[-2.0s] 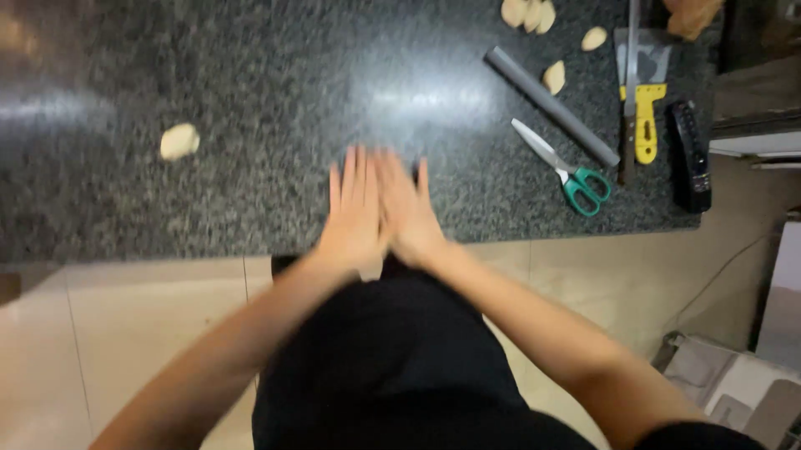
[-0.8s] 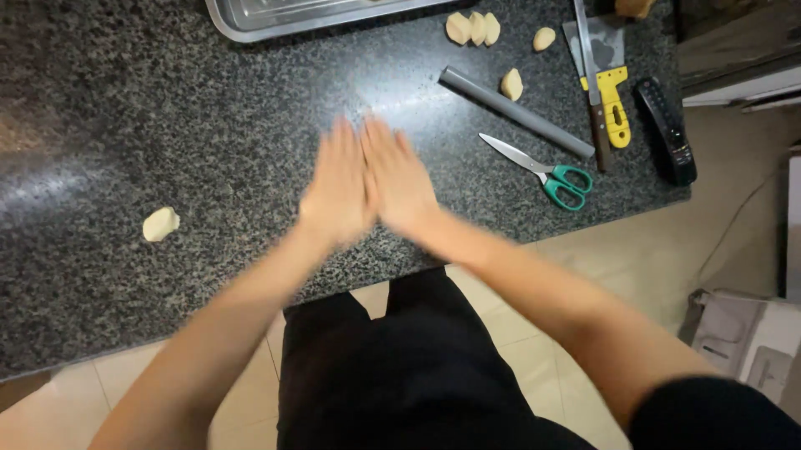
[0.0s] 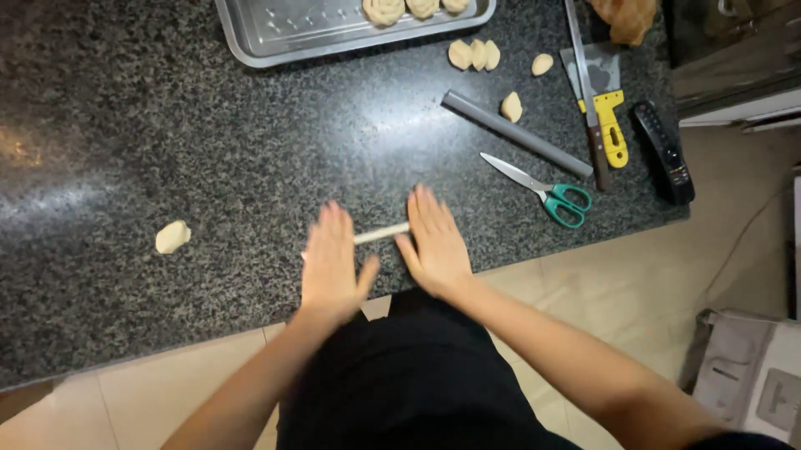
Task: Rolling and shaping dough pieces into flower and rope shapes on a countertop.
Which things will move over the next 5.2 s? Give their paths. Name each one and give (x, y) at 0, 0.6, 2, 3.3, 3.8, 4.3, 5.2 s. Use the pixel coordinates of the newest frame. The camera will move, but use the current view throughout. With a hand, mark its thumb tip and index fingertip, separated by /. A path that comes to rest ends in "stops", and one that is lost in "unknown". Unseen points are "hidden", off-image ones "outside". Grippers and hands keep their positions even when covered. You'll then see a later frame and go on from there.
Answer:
long thin dough rope: (379, 233) (374, 225) (381, 240) (348, 203) (343, 208) (355, 227) (351, 219)
left hand: (378, 255)/(342, 207) (348, 228)/(308, 184) (314, 260)/(305, 230) (267, 223)/(266, 213) (279, 124)/(276, 102) (331, 198)/(293, 159) (276, 190)/(234, 155)
right hand: (396, 234)/(413, 188) (418, 214)/(433, 172) (452, 238)/(455, 204) (434, 192)/(431, 183) (397, 101)/(396, 74) (383, 187)/(407, 143) (413, 177)/(429, 133)

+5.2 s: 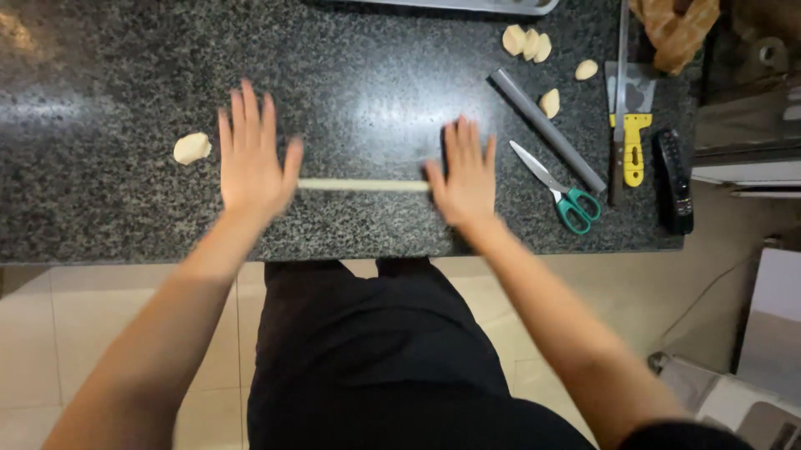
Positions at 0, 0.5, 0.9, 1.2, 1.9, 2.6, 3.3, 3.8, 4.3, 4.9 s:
long thin dough rope: (362, 185) (368, 178) (371, 197) (374, 190) (356, 223) (372, 194) (370, 192) (369, 191) (365, 216) (370, 203)
left hand: (296, 141)/(263, 97) (291, 129)/(259, 77) (297, 168)/(274, 117) (290, 155)/(267, 109) (258, 231)/(253, 221) (259, 192)/(258, 186) (254, 190)/(241, 184) (273, 112)/(270, 94) (323, 181)/(297, 137) (290, 168)/(254, 122)
right hand: (429, 162)/(453, 122) (462, 134)/(495, 100) (459, 174)/(489, 137) (469, 163)/(505, 127) (446, 232)/(452, 206) (478, 198)/(481, 196) (480, 196)/(487, 194) (485, 140)/(485, 124) (408, 188)/(435, 150) (461, 171)/(494, 139)

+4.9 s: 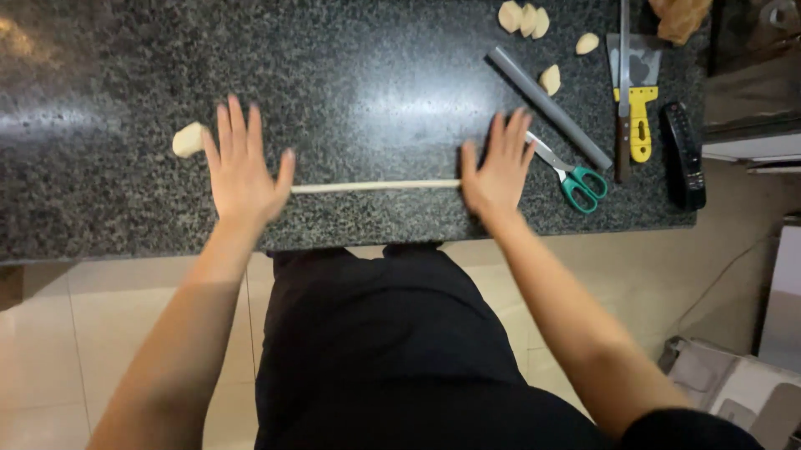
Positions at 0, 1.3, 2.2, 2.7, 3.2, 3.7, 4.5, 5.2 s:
long thin dough rope: (370, 185) (386, 174) (368, 188) (386, 179) (385, 172) (386, 173) (388, 190) (391, 176)
left hand: (289, 153)/(250, 106) (292, 136)/(259, 87) (398, 158)/(388, 121) (397, 142)/(380, 95) (383, 136)/(360, 86) (370, 138)/(346, 84) (361, 171)/(340, 118) (353, 136)/(331, 85)
right hand: (464, 150)/(497, 115) (494, 128)/(533, 92) (399, 156)/(412, 117) (411, 140)/(431, 99) (451, 130)/(473, 90) (470, 136)/(492, 95) (481, 169)/(508, 125) (496, 140)/(528, 96)

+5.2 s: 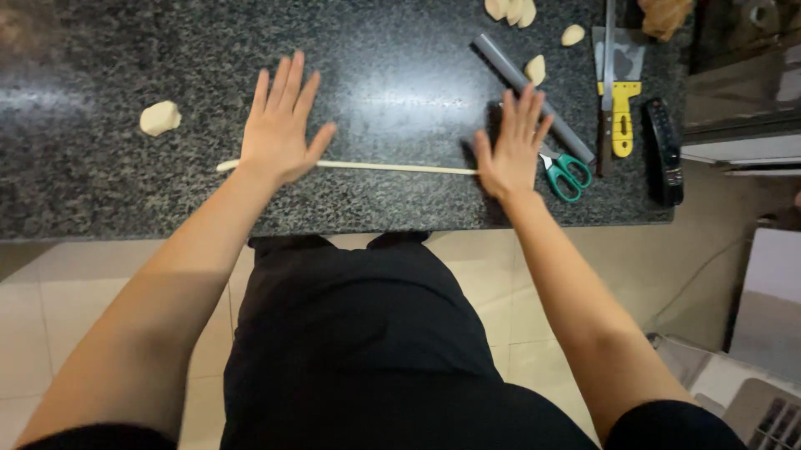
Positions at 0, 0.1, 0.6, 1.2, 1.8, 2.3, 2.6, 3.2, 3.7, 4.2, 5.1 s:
long thin dough rope: (370, 166) (373, 162) (351, 181) (339, 179) (307, 128) outside outside outside outside outside outside
pale dough piece: (159, 119) (159, 119) (159, 119) (159, 119) (159, 119) (159, 119) (159, 119) (159, 119) (159, 119) (159, 119) (255, 12)
left hand: (333, 124)/(312, 70) (333, 122)/(310, 67) (241, 163)/(227, 127) (214, 180)/(213, 170) (176, 174)/(182, 165) outside outside outside outside outside (260, 26)/(260, 9)
right hand: (477, 135)/(510, 92) (482, 135)/(516, 94) (482, 174)/(510, 141) (475, 194)/(479, 187) (481, 74)/(483, 68) outside outside outside outside outside (440, 88)/(439, 86)

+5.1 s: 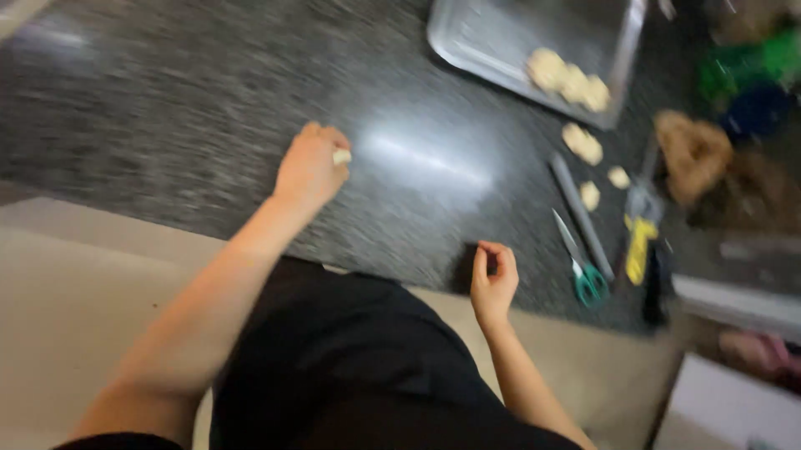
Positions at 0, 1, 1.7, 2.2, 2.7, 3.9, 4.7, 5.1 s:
pale dough piece: (340, 156) (405, 200) stops
gray rolling pin: (583, 217) (507, 207) (386, 200) (380, 209) (377, 218) (380, 182) (384, 196) (385, 200)
left hand: (341, 166)/(345, 152) (371, 124)/(374, 102) (384, 162)/(369, 124) (386, 164)/(363, 120) (386, 154)/(357, 103) (386, 108)/(383, 67) (385, 166)/(361, 122) (379, 190)/(363, 145)
right hand: (482, 246)/(482, 244) (549, 255)/(559, 235) (434, 220)/(434, 193) (447, 201)/(457, 162) (437, 192)/(449, 150) (449, 141)/(469, 128) (432, 196)/(452, 175) (428, 221)/(447, 193)

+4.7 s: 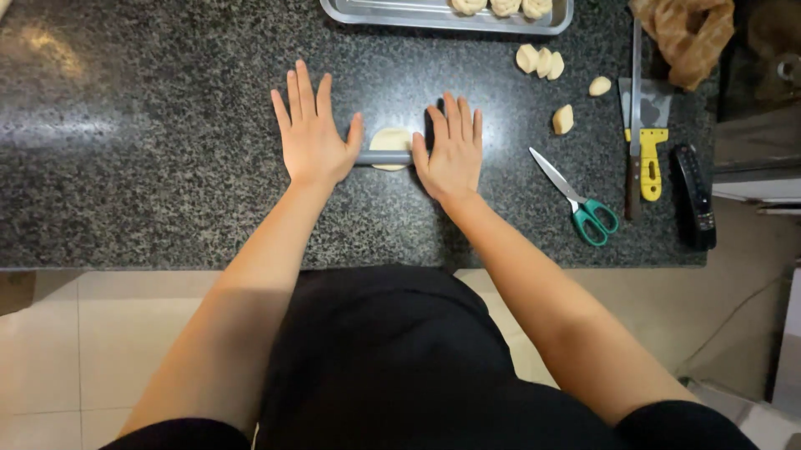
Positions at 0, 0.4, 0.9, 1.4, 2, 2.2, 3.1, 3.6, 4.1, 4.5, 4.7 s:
gray rolling pin: (382, 157) (386, 166) (386, 180) (388, 156) (378, 139) (375, 126) (379, 108) (377, 120) (382, 146) (385, 167) (385, 175)
left hand: (358, 116)/(322, 76) (359, 144)/(331, 100) (359, 179)/(337, 141) (360, 150)/(332, 114) (350, 114)/(325, 53) (349, 94)/(322, 31) (356, 50)/outside (348, 69)/(319, 11) (348, 125)/(322, 80) (352, 163)/(323, 120) (352, 178)/(324, 133)
right hand: (417, 135)/(433, 107) (419, 162)/(432, 128) (417, 193)/(431, 173) (416, 167)/(431, 147) (403, 110)/(439, 58) (399, 89)/(439, 35) (417, 45)/(437, 16) (420, 71)/(436, 48) (413, 133)/(435, 103) (417, 172)/(437, 138) (417, 188)/(439, 152)

